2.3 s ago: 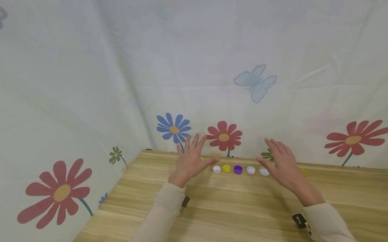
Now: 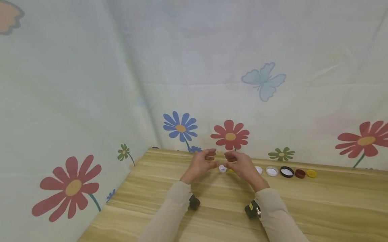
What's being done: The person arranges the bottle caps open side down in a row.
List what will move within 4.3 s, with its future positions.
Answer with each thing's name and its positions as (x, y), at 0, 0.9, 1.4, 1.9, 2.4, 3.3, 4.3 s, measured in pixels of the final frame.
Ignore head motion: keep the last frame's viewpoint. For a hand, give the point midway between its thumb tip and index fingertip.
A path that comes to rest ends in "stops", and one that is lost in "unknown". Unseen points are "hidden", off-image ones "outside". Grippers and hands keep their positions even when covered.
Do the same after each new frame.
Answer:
left hand: (213, 156) (216, 163) (217, 167) (217, 166) (216, 163) stops
right hand: (221, 158) (220, 165) (220, 167) (220, 165) (219, 163) stops

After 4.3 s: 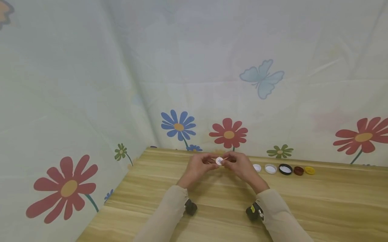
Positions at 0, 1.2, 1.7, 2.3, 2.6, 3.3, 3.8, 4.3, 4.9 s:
small white bottle cap: (219, 161) (217, 167) (216, 170) (216, 171) (215, 172) (215, 172) (215, 172) (216, 175) (216, 175)
left hand: (215, 160) (213, 167) (213, 170) (212, 172) (211, 172) (210, 172) (211, 172) (214, 167) (219, 163)
right hand: (217, 160) (214, 168) (213, 171) (213, 172) (212, 173) (213, 173) (212, 172) (217, 166) (227, 161)

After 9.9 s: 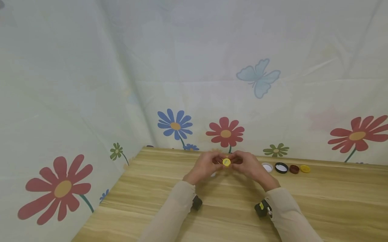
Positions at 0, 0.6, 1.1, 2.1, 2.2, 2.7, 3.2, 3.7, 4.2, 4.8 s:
yellow bottle cap: (226, 162) (227, 164) (226, 167) (226, 170) (227, 170) (226, 172) (226, 173) (226, 173) stops
left hand: (221, 162) (222, 164) (221, 166) (221, 169) (221, 169) (221, 171) (221, 172) (221, 172) (226, 167) (234, 165)
right hand: (225, 162) (224, 164) (223, 167) (224, 170) (224, 171) (224, 172) (224, 173) (224, 173) (230, 169) (239, 165)

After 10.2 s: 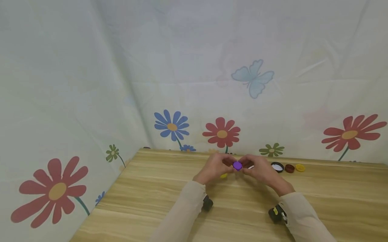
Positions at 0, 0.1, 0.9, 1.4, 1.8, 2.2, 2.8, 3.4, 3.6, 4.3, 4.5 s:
purple bottle cap: (237, 165) (237, 166) (237, 170) (237, 172) stops
left hand: (232, 166) (232, 166) (232, 170) (231, 171) (231, 172) (231, 172) (232, 172) (234, 167) (235, 165) (241, 162) (242, 162)
right hand: (234, 166) (234, 166) (233, 170) (234, 173) (234, 173) (234, 174) (234, 174) (241, 166) (244, 165) (249, 163) (248, 163)

